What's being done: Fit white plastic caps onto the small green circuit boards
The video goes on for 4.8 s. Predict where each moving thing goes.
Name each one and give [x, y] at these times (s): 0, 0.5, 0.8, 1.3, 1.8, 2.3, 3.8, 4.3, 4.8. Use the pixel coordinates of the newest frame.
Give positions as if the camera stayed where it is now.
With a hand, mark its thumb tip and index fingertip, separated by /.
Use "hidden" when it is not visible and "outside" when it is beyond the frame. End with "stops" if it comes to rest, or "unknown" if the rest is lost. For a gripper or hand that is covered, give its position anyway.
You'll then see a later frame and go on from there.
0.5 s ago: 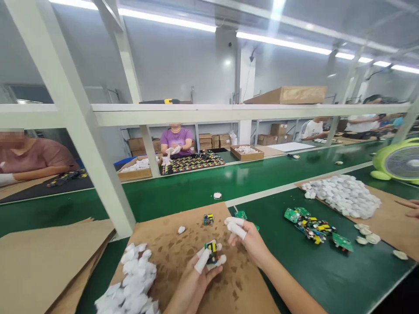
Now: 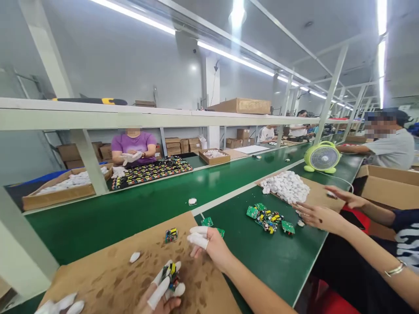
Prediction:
small green circuit board with yellow components: [172, 275] [176, 279] [173, 293] [175, 296] [178, 311] [180, 307] [180, 300] [182, 302] [185, 304]
white plastic cap: hidden hidden [185, 276] [180, 284] [189, 313] [190, 306] [187, 298] [189, 295] [190, 293]
left hand: [166, 279]/[170, 262] [172, 289]/[176, 269] [173, 289]/[182, 278] [172, 292]/[184, 281] outside/[192, 301] outside/[199, 289] [180, 303]/[191, 294] [166, 297]/[182, 269] [180, 301]/[198, 293]
right hand: [189, 240]/[188, 235] [188, 254]/[187, 236] [187, 282]/[180, 268] [184, 282]/[174, 277] outside/[164, 313] outside/[167, 312] [181, 287]/[166, 310] unknown

